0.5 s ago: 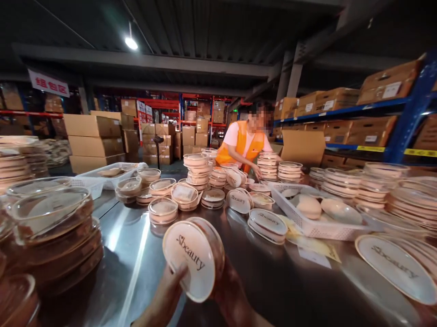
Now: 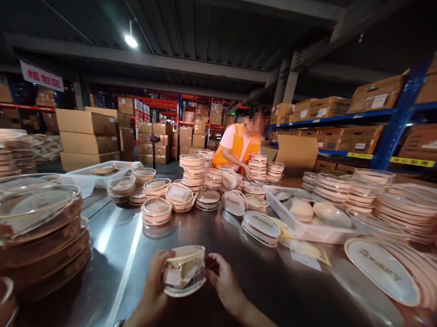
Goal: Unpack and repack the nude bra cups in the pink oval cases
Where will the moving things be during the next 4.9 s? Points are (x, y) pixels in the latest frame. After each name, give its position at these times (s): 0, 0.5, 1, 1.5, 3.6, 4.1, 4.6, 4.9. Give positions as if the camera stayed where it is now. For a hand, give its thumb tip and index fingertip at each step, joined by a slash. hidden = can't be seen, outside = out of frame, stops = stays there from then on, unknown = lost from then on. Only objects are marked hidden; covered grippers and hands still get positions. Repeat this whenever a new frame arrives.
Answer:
pink oval beauty case: (184, 271) (185, 279) (177, 255) (175, 271) (188, 225) stops
nude bra cup: hidden hidden hidden hidden (185, 291) (194, 295) (212, 287) (208, 282)
nude bra cup: hidden hidden hidden hidden (180, 304) outside outside outside
white paper tag packet: hidden hidden hidden hidden (210, 269) (210, 270) (205, 255) (210, 248)
left hand: (177, 276)/(173, 255) (179, 281)/(178, 264) (169, 266)/(167, 260) unknown
right hand: (205, 271)/(203, 264) (203, 277)/(206, 284) (205, 267)/(203, 288) (198, 274)/(202, 284) (191, 298)/(186, 278) (192, 301)/(198, 275) (217, 273)/(209, 270) (225, 251)/(203, 252)

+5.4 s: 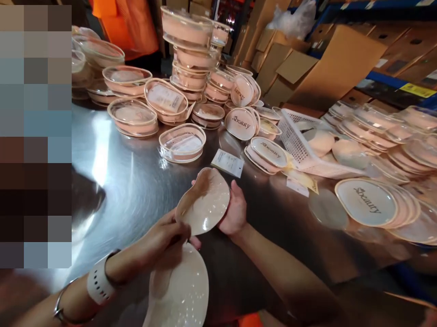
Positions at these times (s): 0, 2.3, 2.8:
pink oval beauty case: (182, 144) (177, 144) (169, 162)
left hand: (196, 225)/(197, 220) (167, 182)/(163, 171) (142, 163)/(127, 158)
right hand: (229, 181)/(207, 172) (187, 167)/(186, 148) (197, 163)/(204, 150)

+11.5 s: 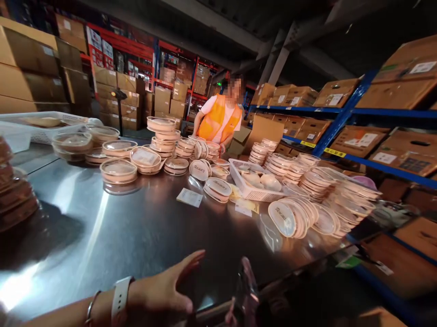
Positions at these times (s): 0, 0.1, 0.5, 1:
smartphone: hidden (200, 291) (137, 251) (139, 240)
left hand: (191, 310)/(203, 250) (171, 316)/(198, 244) (99, 222)/(157, 222) (121, 207)/(154, 213)

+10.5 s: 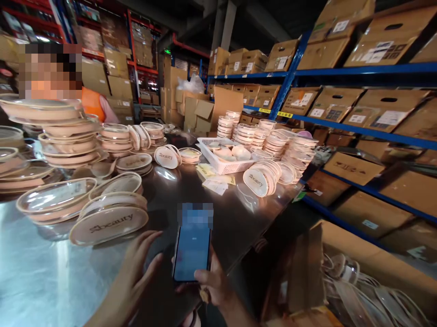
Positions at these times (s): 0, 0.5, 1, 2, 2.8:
smartphone: (193, 243) (187, 245) (181, 247) (174, 252) (180, 246)
left hand: (157, 251)/(161, 233) (178, 239)/(186, 230) (166, 233)/(175, 226) (168, 232)/(159, 237) (167, 238)/(169, 224)
right hand: (195, 274)/(192, 241) (192, 269)/(189, 234) (190, 286)/(182, 240) (188, 261)/(177, 244) (189, 251)/(181, 242)

